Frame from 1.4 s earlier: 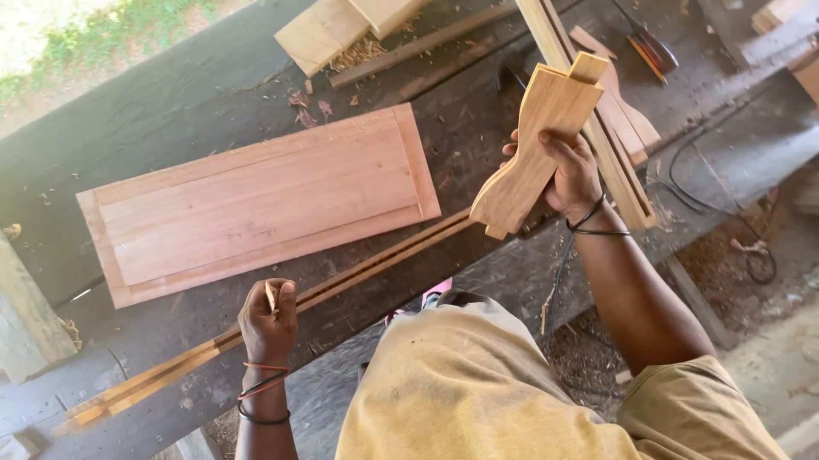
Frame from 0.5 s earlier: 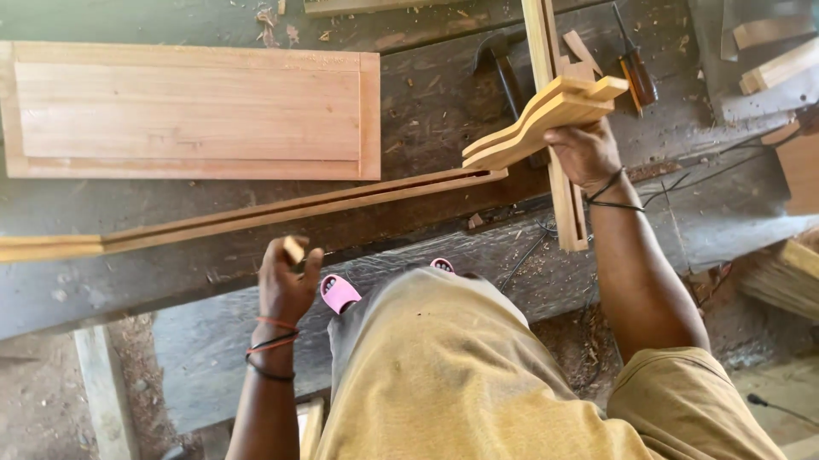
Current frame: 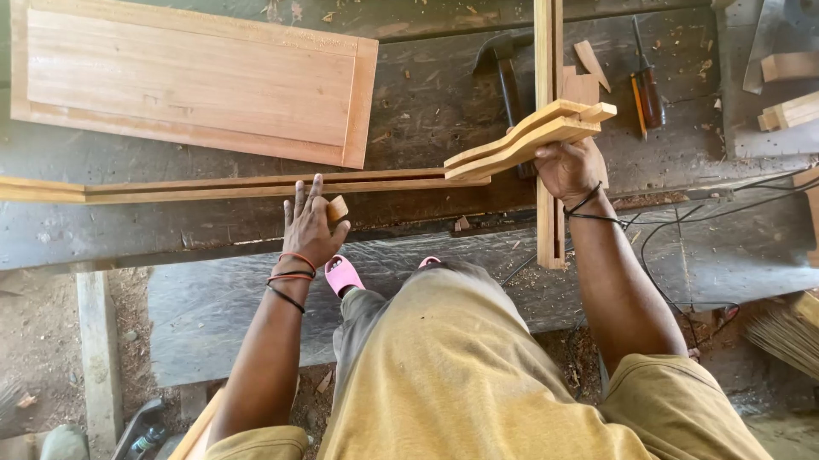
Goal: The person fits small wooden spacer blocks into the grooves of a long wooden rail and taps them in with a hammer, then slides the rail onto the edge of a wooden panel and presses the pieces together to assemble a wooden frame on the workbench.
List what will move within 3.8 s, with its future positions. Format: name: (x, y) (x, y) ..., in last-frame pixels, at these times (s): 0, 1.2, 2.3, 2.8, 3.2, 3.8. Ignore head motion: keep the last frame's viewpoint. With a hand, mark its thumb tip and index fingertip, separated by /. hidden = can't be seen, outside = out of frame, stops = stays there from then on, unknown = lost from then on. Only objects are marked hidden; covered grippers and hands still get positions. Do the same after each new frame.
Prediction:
curved wooden piece with tenons: (529, 138) (474, 152) (475, 165) (486, 143) (459, 157) (459, 157)
small flat wooden block: (337, 210) (336, 204) (423, 119) (426, 126) (287, 222) (161, 269)
left hand: (346, 224)/(326, 209) (348, 221)/(321, 190) (478, 153)/(452, 130) (473, 161)/(447, 131) (286, 226)/(300, 243) (146, 269)/(154, 269)
right hand: (540, 150)/(542, 115) (475, 174)/(478, 141) (445, 96)/outside (573, 100)/(573, 87) (440, 130)/(475, 51) (244, 111)/(255, 67)

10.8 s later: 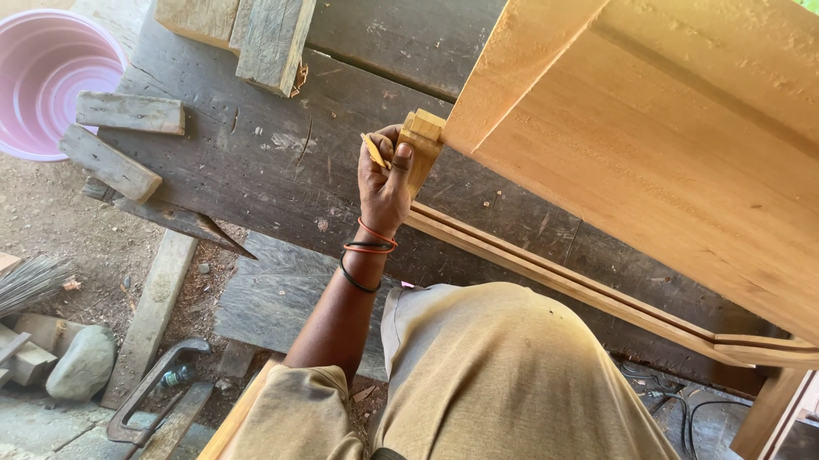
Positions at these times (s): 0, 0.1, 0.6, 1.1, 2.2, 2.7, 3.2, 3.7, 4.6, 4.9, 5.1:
rectangular wooden panel: hidden hidden hidden hidden (561, 237) (550, 240) (531, 200) (552, 222) (547, 225) (536, 231) (541, 221)
small flat wooden block: (374, 151) (371, 150) (346, 141) (315, 125) hidden hidden (227, 110) (638, 113) (621, 100) (616, 96) (614, 94)
left hand: (404, 149)/(393, 154) (400, 150)/(391, 154) (377, 140)/(373, 137) (364, 119)/(343, 132) (326, 129)/(334, 131) (328, 126)/(326, 113) (268, 106)/(243, 81) (636, 191)/(652, 32) (620, 154)/(609, 92) (642, 144)/(577, 86) (623, 141)/(567, 84)

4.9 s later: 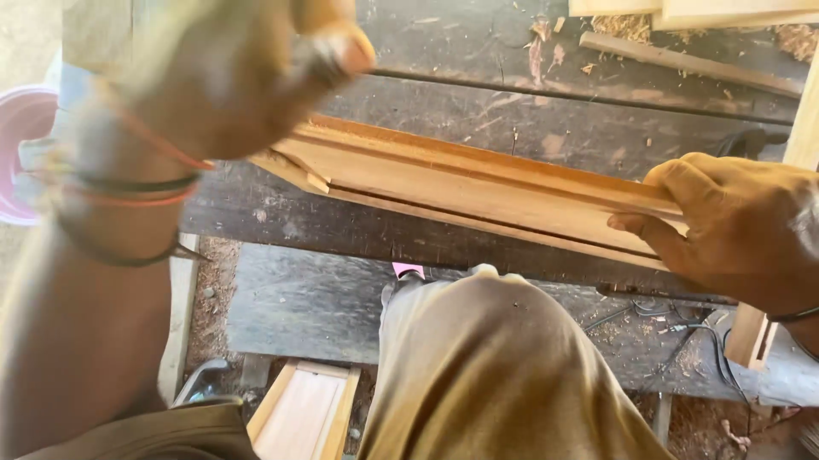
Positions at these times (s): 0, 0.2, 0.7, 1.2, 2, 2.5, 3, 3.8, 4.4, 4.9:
rectangular wooden panel: (480, 185) (478, 174) (482, 177) (491, 204) (537, 252) (529, 246) stops
small flat wooden block: (339, 31) (344, 30) (376, 32) (329, 85) (291, 234) hidden hidden (275, 222) (274, 241) (272, 234)
claw hammer: (749, 141) (749, 141) (749, 141) (749, 141) (749, 141) (749, 141) outside (463, 104) (296, 95) (297, 71)
left hand: (367, 68)/(321, 33) (356, 70)/(316, 34) (340, 81)/(310, 27) (374, 135)/(304, 88) (343, 255)/(296, 203) unknown
right hand: (614, 216)/(658, 188) (609, 214)/(655, 185) (610, 211)/(656, 182) (695, 251)/(751, 180) unknown

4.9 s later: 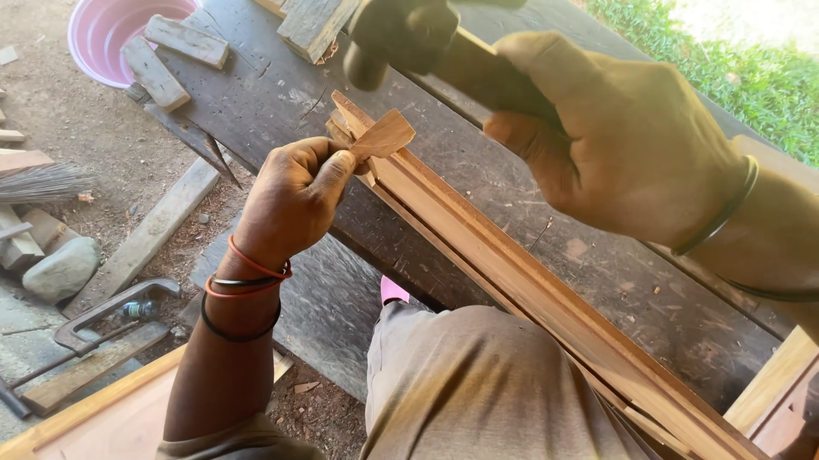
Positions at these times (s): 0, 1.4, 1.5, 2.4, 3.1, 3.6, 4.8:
small flat wooden block: (383, 137) (401, 142) (399, 143) (591, 285) (590, 286) (570, 285) (548, 280)
claw hammer: (454, 54) (483, 109) (513, 117) outside outside outside outside
left hand: (352, 155)/(357, 178) (377, 151)/(382, 173) (374, 161)/(382, 183) (554, 298)/(551, 310) (556, 298)/(554, 311) (550, 290)/(547, 304) (540, 281)/(538, 294)
right hand: (487, 132)/(490, 74) (505, 158)/(513, 117) (543, 172)/(550, 118) (813, 383)/outside (775, 387)/(789, 317) (734, 375)/(749, 308) (725, 365)/(734, 304)

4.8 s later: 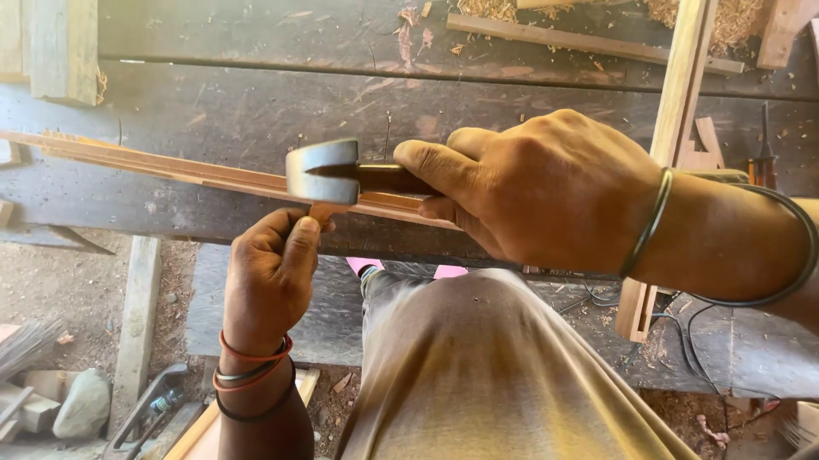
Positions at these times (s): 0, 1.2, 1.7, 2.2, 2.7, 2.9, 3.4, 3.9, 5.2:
small flat wooden block: (325, 212) (324, 209) (258, 178) (125, 200) (128, 217) (120, 216) (117, 229) (119, 227) (127, 232)
claw hammer: (358, 176) (376, 173) (355, 159) (117, 164) (14, 201) (18, 186) (42, 217) (46, 207) (53, 209)
left hand: (312, 220)/(331, 229) (306, 222)/(324, 232) (232, 209)/(255, 216) (102, 236)/(135, 236) (99, 246)/(127, 235) (95, 249)/(124, 239) (93, 249)/(120, 238) (99, 251)/(134, 255) (106, 249)/(140, 251)
right hand: (426, 205)/(410, 142) (430, 215)/(411, 149) (410, 207)/(380, 138) (206, 207)/(151, 133) (101, 224)/(38, 165) (103, 211)/(43, 151) (113, 219)/(76, 176) (119, 213)/(90, 173) (127, 215)/(104, 181)

